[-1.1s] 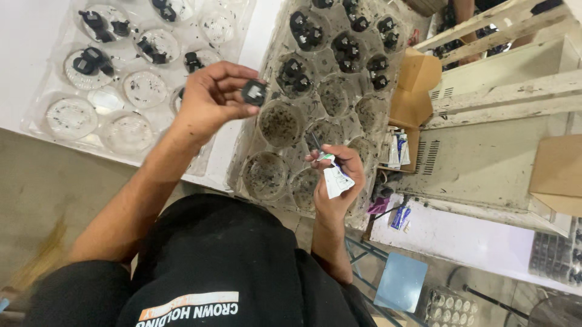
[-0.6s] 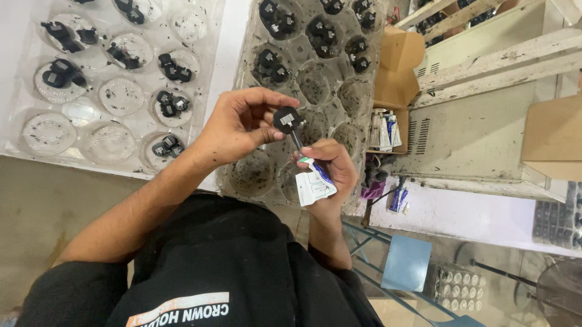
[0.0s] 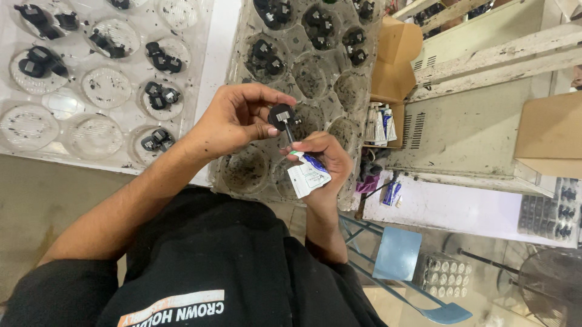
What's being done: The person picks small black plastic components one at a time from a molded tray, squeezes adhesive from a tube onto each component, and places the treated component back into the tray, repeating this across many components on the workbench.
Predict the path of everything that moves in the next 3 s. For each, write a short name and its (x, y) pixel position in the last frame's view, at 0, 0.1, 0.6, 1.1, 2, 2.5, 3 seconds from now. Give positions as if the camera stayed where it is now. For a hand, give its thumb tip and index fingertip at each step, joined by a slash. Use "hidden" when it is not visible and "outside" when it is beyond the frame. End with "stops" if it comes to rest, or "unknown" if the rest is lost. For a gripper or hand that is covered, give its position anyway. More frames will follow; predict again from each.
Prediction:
small black plastic component: (281, 116) (281, 115) (277, 111) (283, 123) (283, 139) (280, 139) (249, 74)
white and blue adhesive tube: (307, 173) (307, 172) (304, 169) (320, 167) (313, 176) (313, 175) (339, 165)
left hand: (276, 132)/(291, 102) (276, 131)/(290, 101) (273, 127)/(284, 99) (277, 132)/(289, 115) (272, 136)/(290, 136) (269, 134)/(287, 139) (254, 88)/(247, 64)
right hand: (288, 155)/(297, 147) (287, 155)/(296, 147) (286, 151)/(293, 142) (305, 144)/(307, 134) (296, 161)/(297, 153) (291, 164)/(295, 152) (325, 151)/(322, 141)

